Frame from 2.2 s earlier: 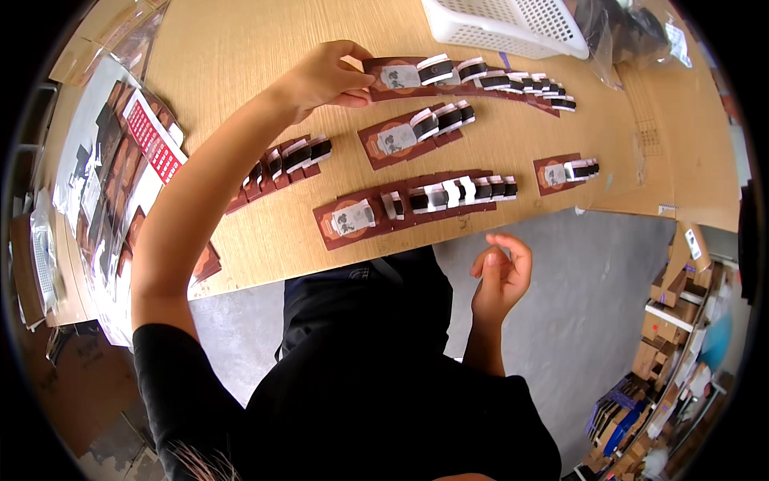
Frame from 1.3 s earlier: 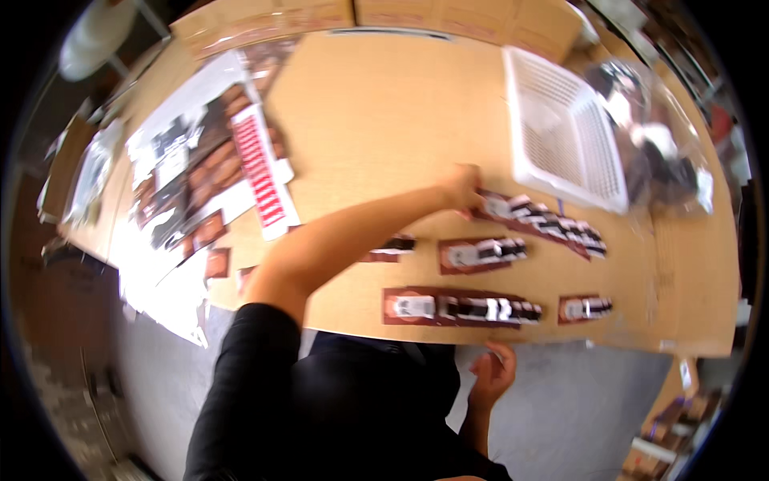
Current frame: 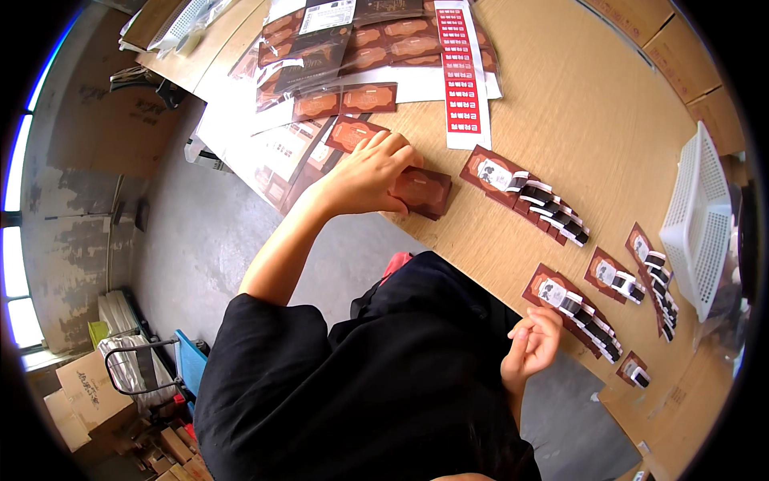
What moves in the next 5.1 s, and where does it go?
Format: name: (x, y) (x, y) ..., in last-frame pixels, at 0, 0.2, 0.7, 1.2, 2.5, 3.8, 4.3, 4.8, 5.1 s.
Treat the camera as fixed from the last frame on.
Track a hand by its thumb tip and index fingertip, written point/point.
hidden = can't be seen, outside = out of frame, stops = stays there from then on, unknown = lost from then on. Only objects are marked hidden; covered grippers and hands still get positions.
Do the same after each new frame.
brown card with black-and-white pull strip: (419, 191) (415, 189) (504, 285) (534, 302) (529, 280) (511, 271) (491, 275) (489, 289) (493, 285)
left hand: (401, 205)/(415, 164) (403, 195)/(407, 170) (506, 281)/(505, 273) (500, 302)/(514, 293) (505, 295)/(508, 290) (485, 273)/(490, 269) (467, 273)/(471, 267) (473, 290)/(476, 272) (485, 284)/(485, 267)
right hand: (523, 325)/(534, 312) (519, 322)/(528, 310) (529, 296)/(534, 285) (562, 308)/(568, 296) (542, 293)/(544, 295) (525, 293)/(553, 296) (521, 298)/(544, 289) (519, 313)/(547, 296) (518, 315)/(549, 296)

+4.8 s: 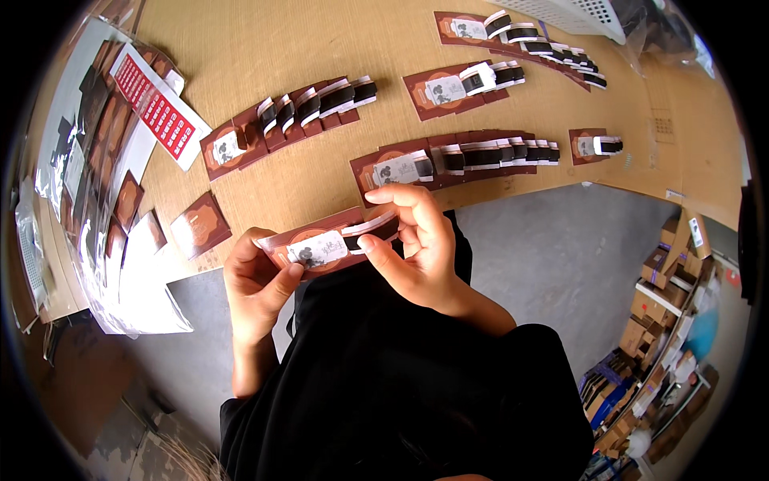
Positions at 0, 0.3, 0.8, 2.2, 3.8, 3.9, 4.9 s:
brown card with black-and-white pull strip: (315, 247) (320, 236) (355, 248) (317, 236) (209, 158) stops
brown card with black-and-white pull strip: (199, 225) (199, 225) (199, 225) (199, 225) (205, 230) (204, 230) (316, 232)
left hand: (300, 266)/(285, 248) (305, 249)/(289, 234) (336, 258)/(323, 254) (294, 243)/(299, 232) (207, 257)/(180, 218) (207, 256)/(179, 219) (302, 266)/(305, 243)
right hand: (361, 241)/(373, 194) (368, 241)/(381, 189) (410, 254)/(420, 216) (384, 226)/(386, 198) (367, 231)/(365, 218) (367, 231)/(365, 218) (348, 202)/(348, 197)

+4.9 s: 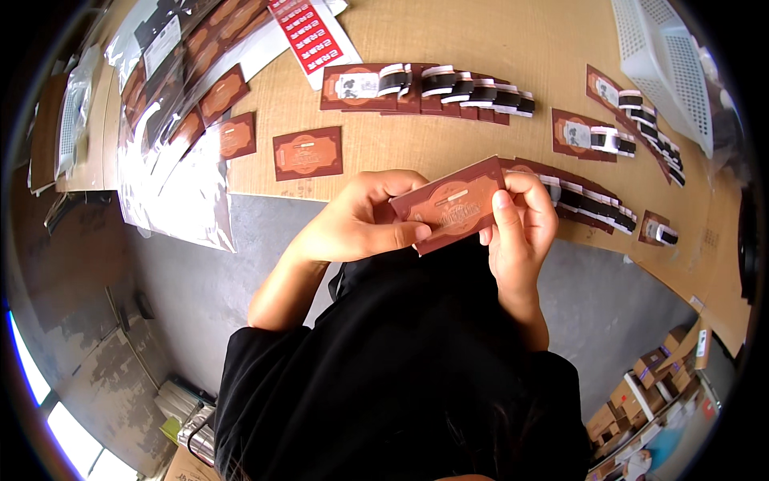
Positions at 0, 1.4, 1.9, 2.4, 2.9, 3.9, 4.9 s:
brown card with black-and-white pull strip: (451, 207) (461, 195) (444, 204) (435, 205) (411, 202) (339, 84) (340, 88)
left hand: (428, 232)/(438, 212) (440, 231)/(447, 219) (415, 222)/(430, 210) (414, 220)/(414, 208) (362, 200)/(359, 193) (321, 87)/(310, 75) (299, 177)/(285, 132)
right hand: (494, 194)/(492, 189) (475, 202)/(480, 211) (512, 196)/(507, 195) (492, 207)/(505, 211) (487, 209)/(501, 207) (439, 213)/(446, 206) (440, 215)/(448, 211)

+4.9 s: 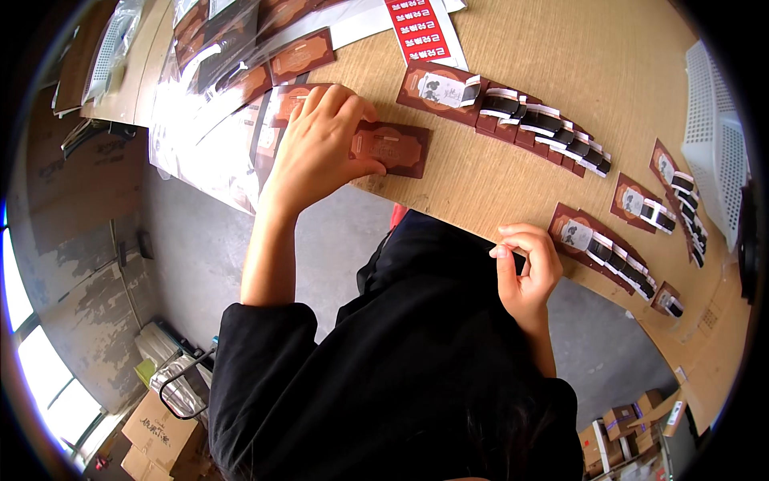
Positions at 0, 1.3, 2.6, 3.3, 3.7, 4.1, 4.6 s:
brown card with black-and-white pull strip: (388, 148) (538, 231) (531, 224) (528, 223) (502, 222) (501, 232) (557, 233)
left hand: (368, 167)/(367, 116) (503, 246)/(509, 227) (507, 228)/(508, 222) (490, 217)/(488, 210) (460, 207)/(464, 203) (464, 214)/(465, 207) (538, 223)/(539, 195)
right hand: (501, 243)/(510, 242) (518, 242)/(555, 219) (555, 231)/(555, 237) (567, 234)/(568, 241) (525, 245)/(539, 242) (513, 260)/(556, 233) (554, 277)/(592, 267)

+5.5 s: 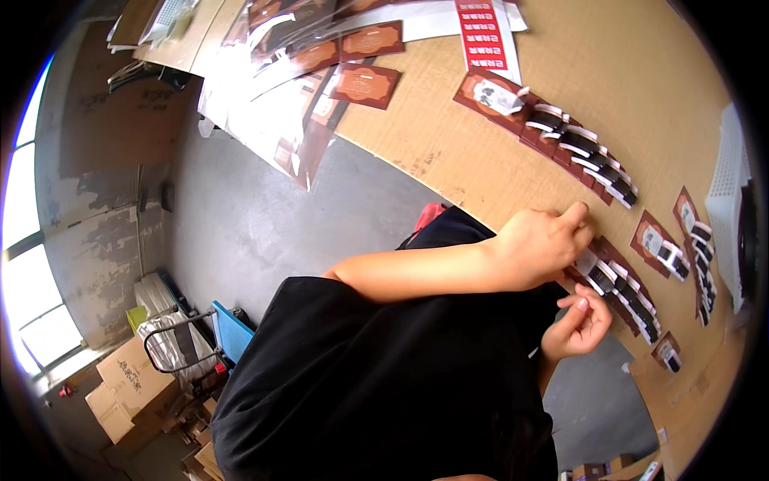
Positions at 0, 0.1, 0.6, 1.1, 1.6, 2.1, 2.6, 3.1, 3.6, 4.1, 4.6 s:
brown card with orange emblem: (365, 85) (365, 85) (365, 85) (364, 87) (360, 75) (358, 98) (360, 103) (360, 113) (364, 119) (379, 71) (379, 71)
brown card with orange emblem: (371, 40) (371, 40) (371, 40) (371, 40) (373, 53) (378, 61) (368, 62) (368, 71) (370, 73) hidden hidden
brown card with orange emblem: (316, 55) (316, 55) (316, 55) (316, 55) (316, 55) (319, 65) (328, 66) (328, 63) (326, 72) (324, 87) (321, 67)
clear plastic bag of brown printed sheets: (330, 12) (330, 12) (330, 12) (330, 12) (330, 12) (330, 12) (330, 12) outside stops
left hand: (555, 270)/(582, 230) (556, 267)/(579, 229) (481, 159)/(478, 116) (372, 98)/(374, 61) (388, 88)/(372, 73) (324, 76)/(305, 55) (310, 62)/(294, 70) (301, 52)/(305, 53) (297, 71)/(299, 66) (295, 85)/(298, 66) (295, 68)/(299, 62)
right hand: (585, 297)/(590, 293) (585, 296)/(589, 294) (580, 300)/(586, 296) (565, 289)/(568, 288) (537, 263)/(543, 261) (419, 183)/(426, 143) (358, 92)/(361, 43) (363, 84)/(372, 41) (359, 89)/(367, 54) (363, 88)/(361, 67) (347, 85)/(358, 39)

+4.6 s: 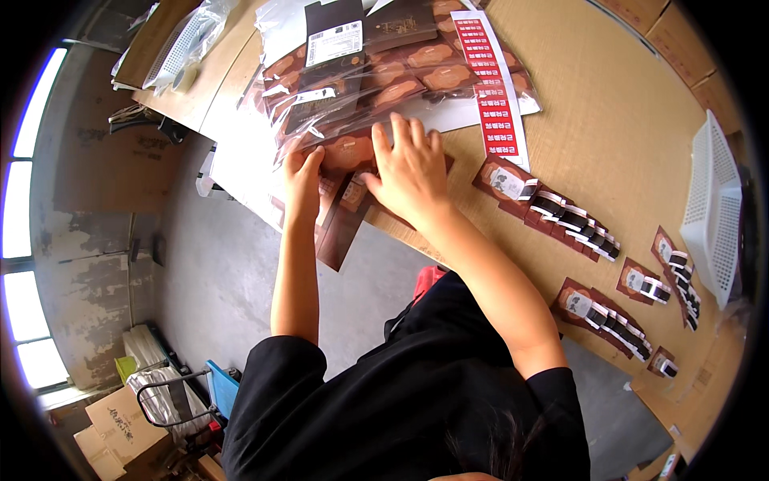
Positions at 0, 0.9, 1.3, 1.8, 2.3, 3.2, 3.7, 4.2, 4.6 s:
brown card with orange emblem: (348, 153) (359, 136) stops
clear plastic bag of brown printed sheets: (384, 79) (378, 65) (392, 55) (398, 33) (403, 33) (405, 33) (420, 32) (415, 32) (421, 11)
left hand: (319, 148)/(321, 141) (296, 166)/(304, 110) (280, 141)/(299, 103) (275, 102)/(288, 79) (275, 80)/(283, 79) (277, 87)/(284, 84) (296, 84)/(298, 72) (285, 82)/(285, 66) (286, 82)/(286, 86)
right hand: (371, 171)/(383, 127) (359, 125)/(354, 112) (359, 107)/(357, 95) (364, 88)/(365, 79) (333, 111)/(344, 81) (348, 67)/(338, 49) (376, 57)/(366, 52) (354, 63)/(354, 62) (358, 47)/(355, 43)

